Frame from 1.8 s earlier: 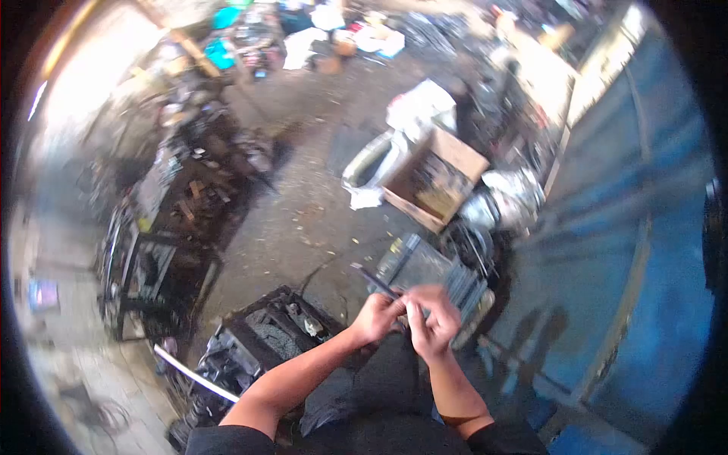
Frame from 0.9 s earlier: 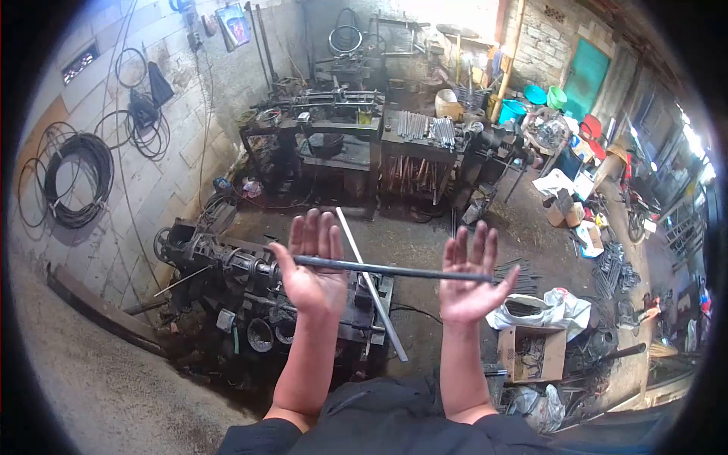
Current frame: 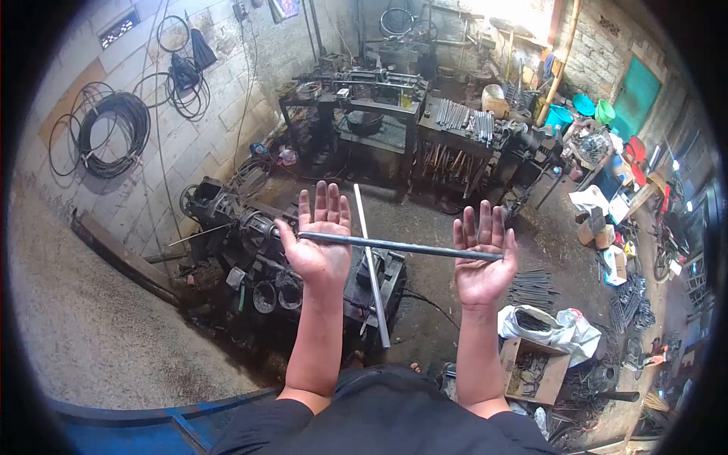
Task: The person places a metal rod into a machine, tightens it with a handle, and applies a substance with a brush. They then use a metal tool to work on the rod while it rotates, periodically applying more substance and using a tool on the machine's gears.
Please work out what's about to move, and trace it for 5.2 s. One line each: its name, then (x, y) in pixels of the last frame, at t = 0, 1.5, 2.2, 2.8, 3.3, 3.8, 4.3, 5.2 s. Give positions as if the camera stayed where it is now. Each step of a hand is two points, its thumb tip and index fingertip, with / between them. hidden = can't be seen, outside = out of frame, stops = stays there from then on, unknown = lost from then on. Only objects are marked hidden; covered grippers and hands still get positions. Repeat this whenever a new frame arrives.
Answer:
dark metal rod workpiece: (392, 246) (419, 302) (410, 292) (384, 285) (381, 284) (379, 279) (366, 272) (365, 271)
long silver clamp handle: (372, 268) (372, 268) (372, 268) (372, 268) (372, 268) (372, 268) (365, 243) (347, 244)
left hand: (279, 218)/(305, 189) (354, 273)/(359, 273) (356, 271)/(356, 271) (357, 271)/(359, 267) (358, 268)/(360, 266) (359, 265)/(360, 264) (357, 266)/(357, 266) (347, 260)/(348, 260)
right hand: (512, 233)/(498, 206) (440, 298)/(432, 301) (419, 284)/(411, 287) (413, 285)/(407, 289) (404, 277)/(396, 284) (394, 278)/(392, 289) (363, 255)/(362, 253) (344, 265)/(346, 266)

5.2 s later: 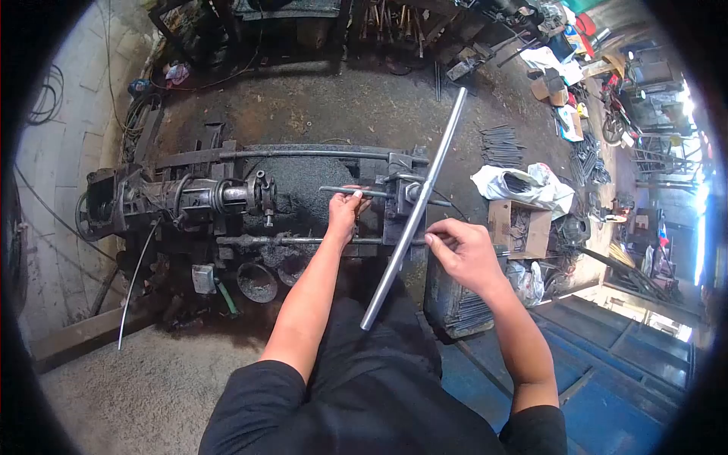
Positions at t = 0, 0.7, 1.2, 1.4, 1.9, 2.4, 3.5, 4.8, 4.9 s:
long silver clamp handle: (422, 201) (421, 199) (407, 187) stops
left hand: (359, 191)/(359, 189) (399, 296)/(379, 286) (368, 267)/(353, 270) (368, 265)/(354, 268) (347, 257)/(332, 255) (331, 249)/(319, 241) (320, 228)/(311, 214) (315, 169)/(311, 159) (319, 169)/(314, 158)
right hand: (432, 241)/(431, 239) (456, 133)/(436, 120) (460, 131)/(461, 126) (464, 129)/(459, 124) (477, 140)/(475, 134) (483, 151)/(481, 143) (492, 168)/(489, 162) (492, 214)/(495, 207) (494, 215)/(498, 209)

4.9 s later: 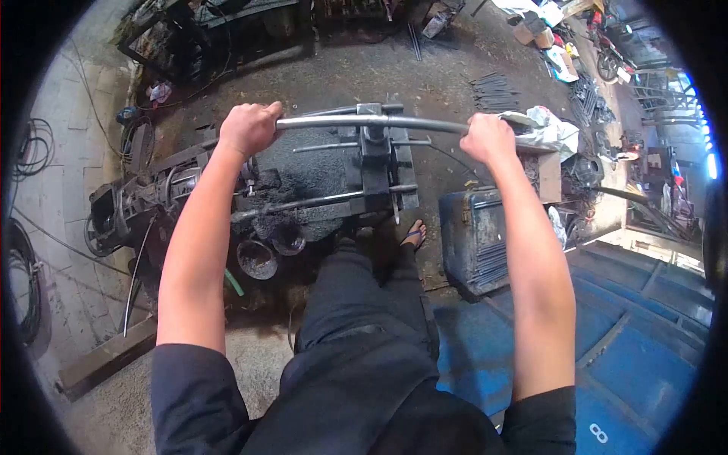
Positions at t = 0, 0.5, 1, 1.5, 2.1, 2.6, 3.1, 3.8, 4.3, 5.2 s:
thin red-handled brush: (396, 206) (396, 206) (397, 209) (377, 243) (348, 217) (345, 209) (332, 184) (327, 175) (328, 176) (311, 172)
left hand: (281, 126)/(274, 117) (380, 227)/(388, 216) (370, 219)/(378, 207) (304, 138)/(299, 128) (307, 149)/(308, 145) (307, 152)/(309, 146) (308, 152)/(309, 146) (307, 154)/(308, 146) (307, 154)/(308, 146) (328, 234)/(323, 227)
right hand: (474, 136)/(478, 130) (403, 220)/(415, 211) (397, 219)/(399, 221) (386, 266)/(385, 263) (362, 243)/(360, 236) (351, 229)/(348, 229) (342, 202)/(340, 205) (336, 192)/(335, 200) (334, 196)/(334, 202) (320, 180)/(322, 180)

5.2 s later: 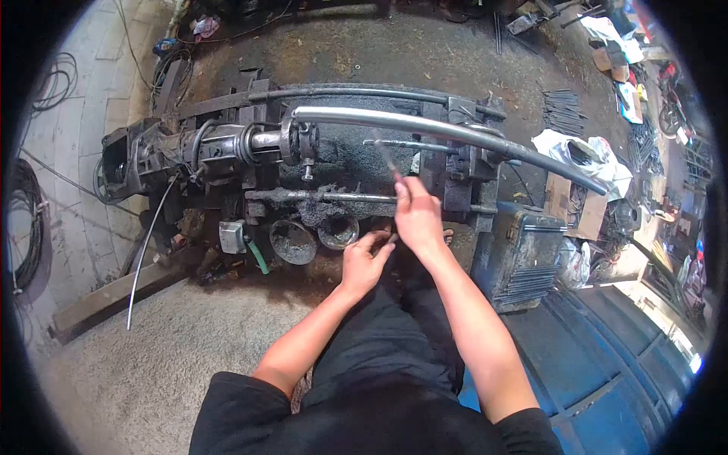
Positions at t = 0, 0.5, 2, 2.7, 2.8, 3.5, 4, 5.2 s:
thin red-handled brush: (392, 169) (381, 177) (392, 184) (400, 186) (405, 189) (375, 177) (371, 178) (449, 226)
left hand: (392, 245)/(386, 234) (434, 216)/(437, 212) (416, 154)/(374, 125) (407, 150)/(373, 121) (410, 150)/(373, 123) (414, 154)/(370, 127) (414, 152)/(369, 127) (387, 130)/(389, 97)
right hand: (403, 184)/(403, 182) (395, 193)/(401, 192) (400, 205)/(401, 207) (405, 210)/(405, 209) (406, 204)/(406, 204) (383, 192)/(386, 190) (379, 198)/(382, 199) (441, 250)/(448, 227)

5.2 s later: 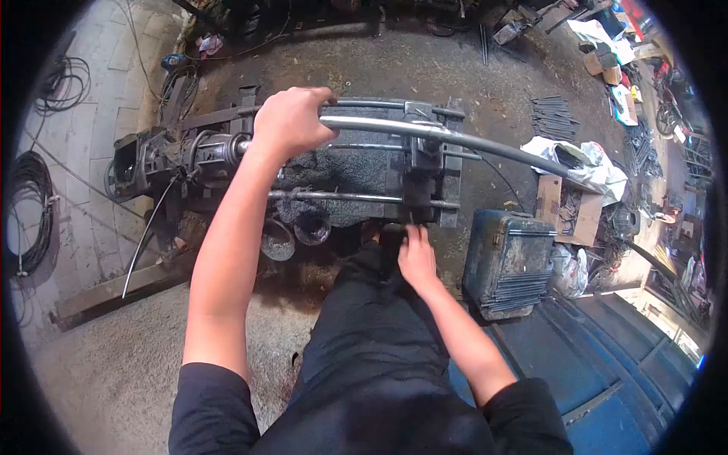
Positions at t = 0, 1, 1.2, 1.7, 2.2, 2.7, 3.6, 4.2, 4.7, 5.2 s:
long thin metal bar tool: (143, 237) (143, 237) (143, 237) (118, 215) (132, 197) (130, 198) (95, 169) (147, 223) (153, 235) (154, 238)
left hand: (328, 129)/(331, 103) (167, 290)/(167, 279) (136, 254)/(127, 251) (93, 204)/(87, 199) (107, 171)/(101, 164) (106, 170)/(100, 161) (106, 161)/(107, 154) (108, 189)/(103, 181) (149, 229)/(147, 217) (154, 221)/(151, 204)
right hand: (404, 243)/(411, 222) (161, 290)/(170, 280) (142, 238)/(151, 242) (106, 214)/(115, 196) (123, 190)/(130, 172) (127, 211)/(131, 201) (93, 172)/(99, 169) (140, 226)/(155, 211) (150, 235)/(160, 220) (144, 225)/(151, 213)

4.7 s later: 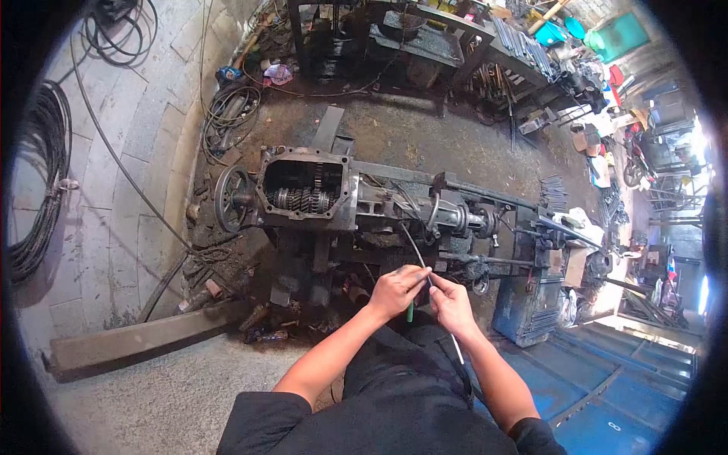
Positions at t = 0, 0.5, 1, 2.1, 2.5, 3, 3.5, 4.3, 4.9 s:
dark metal rod workpiece: (538, 235) (538, 235) (538, 235) (533, 232) (535, 233) (532, 232) (528, 231) stops
long silver clamp handle: (569, 232) (569, 232) (569, 232) (561, 231) (559, 230) (557, 229) (553, 227) (545, 226) (546, 226)
long thin metal bar tool: (435, 288) (417, 291) (405, 289) stops
sliding steel vise carriage: (545, 242) (545, 242) (545, 242) (540, 239) (538, 238) (535, 238) stops
left hand: (423, 282)/(427, 268) (414, 274)/(415, 254) (404, 312)/(398, 311) (477, 200)/(471, 198) (478, 197)/(469, 197) (476, 198)/(467, 197) (471, 200)/(464, 198) (477, 200)/(467, 196) (478, 200)/(468, 197)
right hand: (430, 288)/(427, 273) (416, 276)/(413, 264) (528, 277)/(525, 268) (561, 225)/(553, 216) (557, 224)/(548, 218) stops

